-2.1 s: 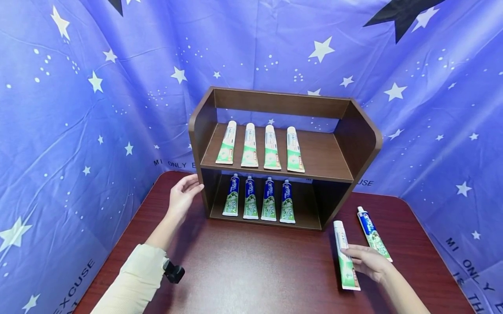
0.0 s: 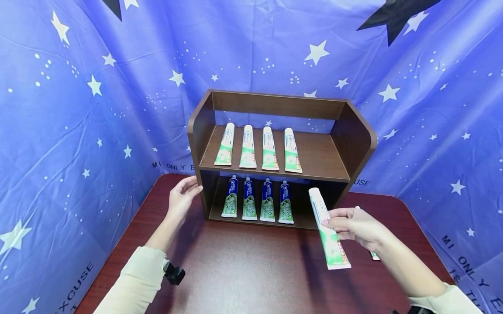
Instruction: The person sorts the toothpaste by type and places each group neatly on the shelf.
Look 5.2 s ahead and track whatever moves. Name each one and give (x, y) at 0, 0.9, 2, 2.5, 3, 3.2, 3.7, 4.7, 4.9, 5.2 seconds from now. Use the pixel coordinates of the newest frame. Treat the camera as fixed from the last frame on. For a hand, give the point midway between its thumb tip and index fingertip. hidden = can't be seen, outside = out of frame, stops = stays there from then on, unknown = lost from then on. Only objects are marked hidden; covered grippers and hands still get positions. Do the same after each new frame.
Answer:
white and green toothpaste tube: (328, 229) (326, 178) (313, 152) stops
right hand: (326, 223) (326, 170) (317, 149) (317, 148) (321, 146) (321, 145) (322, 156) (343, 204) (347, 215) (353, 224)

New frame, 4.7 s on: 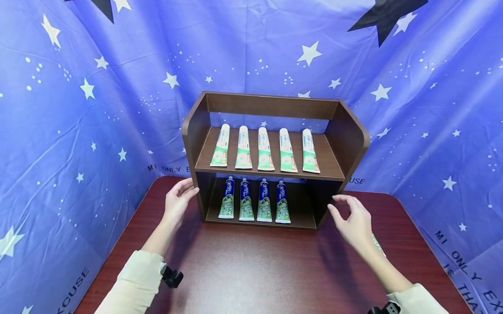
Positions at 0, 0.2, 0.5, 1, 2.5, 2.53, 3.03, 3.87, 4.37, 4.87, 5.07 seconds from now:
blue and green toothpaste tube: (370, 238) (370, 238) (370, 238) (364, 232) (364, 230) (364, 230) (366, 231) (357, 240) (352, 248) (347, 255) (346, 259)
right hand: (338, 202) (343, 213) (348, 223) (364, 226) (368, 228) (367, 228) (366, 229) (361, 236) (353, 240) (346, 249) (345, 253)

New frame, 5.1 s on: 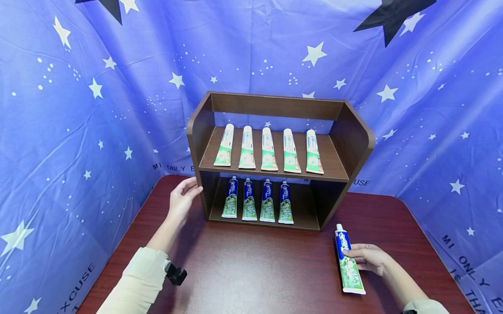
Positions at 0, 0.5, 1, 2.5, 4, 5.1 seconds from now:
blue and green toothpaste tube: (347, 260) (340, 262) (332, 265) (314, 243) (303, 212) (301, 206)

